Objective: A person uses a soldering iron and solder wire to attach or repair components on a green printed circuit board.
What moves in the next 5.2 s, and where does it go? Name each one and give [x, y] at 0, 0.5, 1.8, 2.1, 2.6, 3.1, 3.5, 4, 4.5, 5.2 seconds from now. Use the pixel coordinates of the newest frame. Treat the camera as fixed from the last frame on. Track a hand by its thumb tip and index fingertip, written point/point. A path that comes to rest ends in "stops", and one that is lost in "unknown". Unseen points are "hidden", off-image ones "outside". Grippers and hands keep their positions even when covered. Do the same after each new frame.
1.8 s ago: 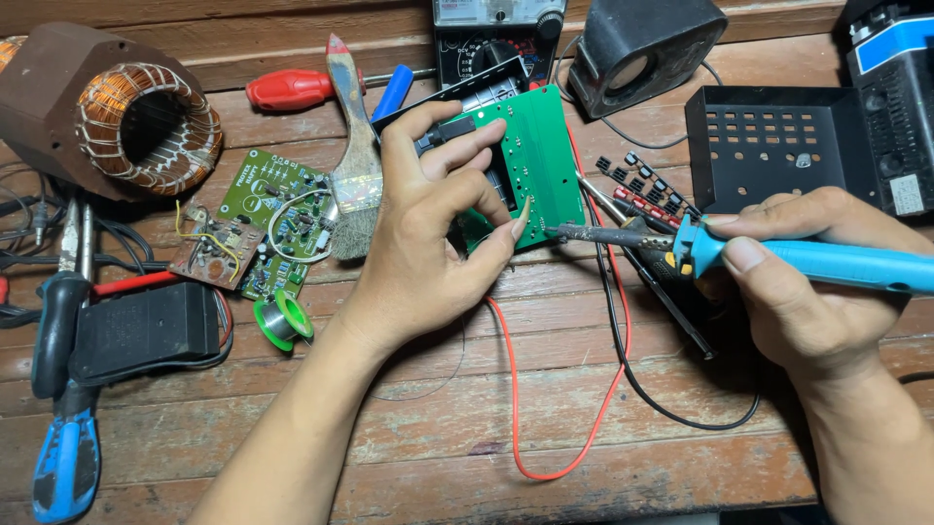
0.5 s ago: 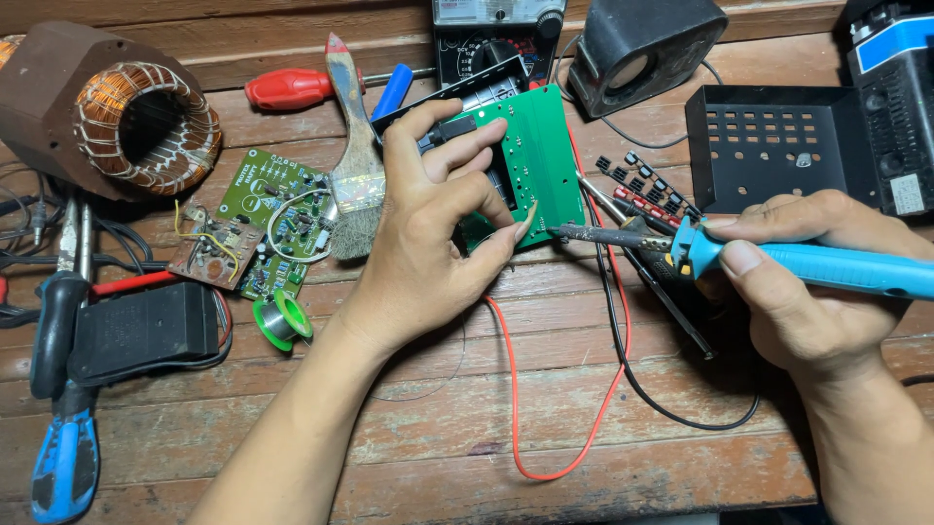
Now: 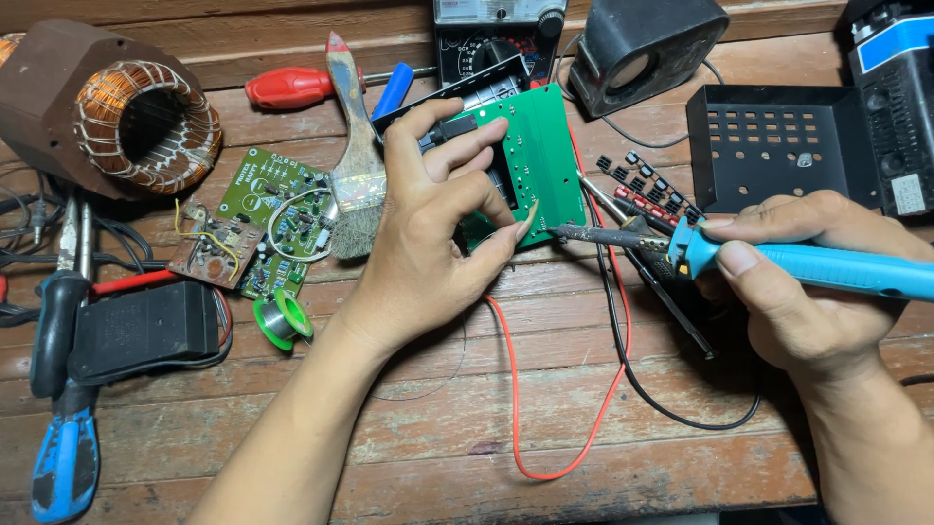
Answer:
blue soldering iron: [737, 257] [737, 257] [736, 256] [765, 238] [818, 210] [862, 197] stops
black plastic device casing: [460, 124] [460, 124] [461, 125] [460, 124] [473, 127] [501, 116] stops
left hand: [525, 219]/[505, 227] [523, 218]/[507, 227] [521, 219]/[505, 225] [521, 217]/[500, 225] [520, 213]/[497, 223] [458, 181]/[445, 182] [455, 184]/[442, 181] [456, 185]/[444, 184] [458, 186]/[445, 185] [468, 184]/[455, 183]
right hand: [724, 240]/[725, 225] [726, 239]/[724, 226] [724, 240]/[725, 228] [784, 234]/[776, 216] [852, 218]/[826, 187] outside/[904, 182] stops

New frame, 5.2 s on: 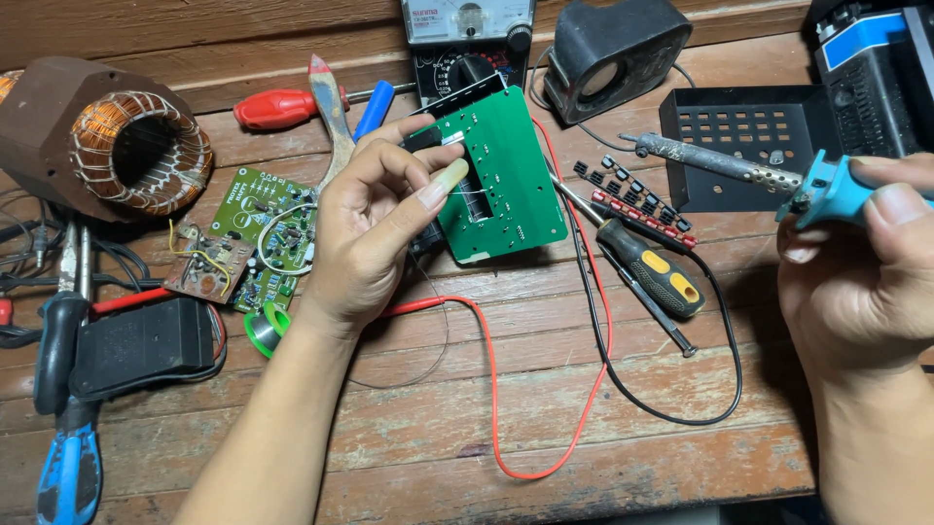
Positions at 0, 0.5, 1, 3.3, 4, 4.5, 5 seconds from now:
blue soldering iron: [823, 191] [843, 177] outside [849, 142] [817, 140] [810, 135] [810, 135]
green circuit board with rectangular cutout: [496, 176] [498, 177] [509, 231] [524, 237] [523, 229] [522, 226] [510, 232]
black plastic device casing: [464, 124] [466, 124] [471, 181] [478, 190] stops
left hand: [441, 193]/[429, 193] [456, 197]/[441, 200] [491, 210]/[469, 218] [500, 417]/[535, 496] [509, 210]/[486, 166] [507, 210]/[484, 162] [497, 213]/[462, 152]
right hand: [888, 206]/[859, 177] [910, 195]/[882, 165] outside [909, 157]/[871, 133] [874, 162]/[802, 135] [826, 190]/[803, 182] [586, 172]/[577, 144]

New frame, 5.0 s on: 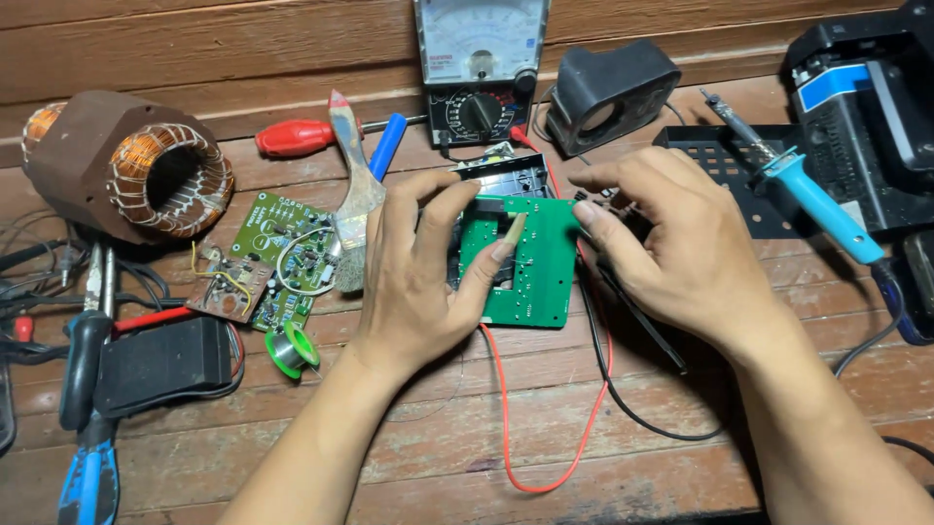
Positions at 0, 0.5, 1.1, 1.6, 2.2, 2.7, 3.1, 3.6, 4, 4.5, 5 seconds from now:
green circuit board with rectangular cutout: [518, 262] [517, 261] [559, 208] [517, 207] [520, 226] [524, 225] stops
left hand: [506, 244]/[475, 189] [508, 250]/[496, 250] [422, 195]/[428, 200] [442, 199]/[438, 203] [445, 194]/[441, 199] [448, 193]/[442, 192] [453, 194]/[446, 194] [456, 195]/[447, 199] [446, 189]/[442, 194] [431, 183]/[437, 198] [435, 186]/[439, 196]
right hand: [588, 207]/[579, 182] [573, 226]/[573, 202] [652, 185]/[660, 186] [596, 227]/[604, 227] [601, 222]/[607, 232] [603, 219]/[609, 232] [608, 221]/[611, 239] [608, 227]/[610, 245] [604, 216]/[605, 241] [606, 205]/[602, 230] [607, 209]/[607, 233]

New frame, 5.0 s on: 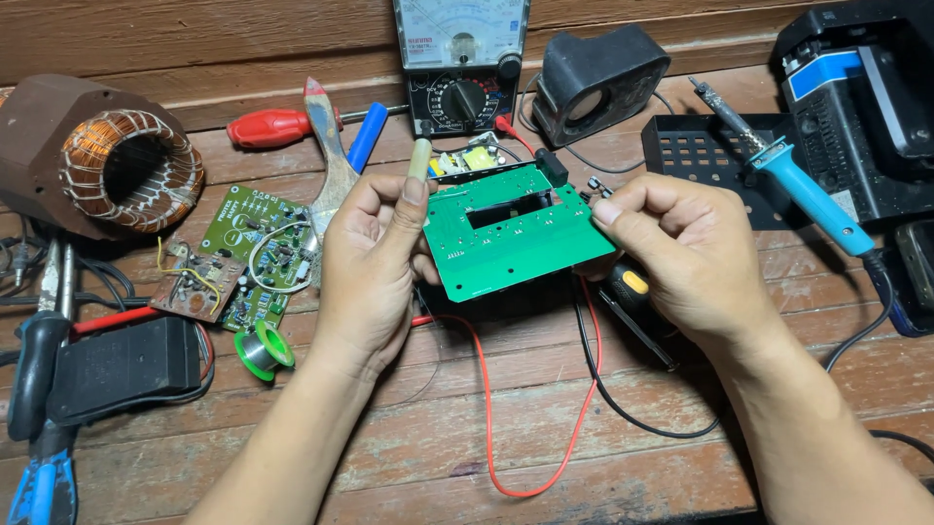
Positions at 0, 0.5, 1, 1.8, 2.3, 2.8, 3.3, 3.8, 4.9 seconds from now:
green circuit board with rectangular cutout: [517, 229] [529, 200] [487, 189] [515, 201] [515, 207] [508, 214] [502, 217] [512, 213] [514, 220]
left hand: [417, 184]/[423, 196] [434, 196]/[432, 173] [433, 227]/[433, 129] [434, 198]/[472, 171] [445, 208]/[456, 187] [433, 197]/[455, 183] [427, 195]/[451, 177] [444, 204]/[463, 177] [441, 200]/[465, 169]
right hand: [600, 209]/[599, 234] [609, 212]/[621, 214] [514, 285]/[522, 282] [569, 214]/[588, 162] [573, 214]/[598, 157] [563, 221]/[584, 164] [570, 220]/[585, 170] [568, 205]/[596, 201] [580, 206]/[586, 210]

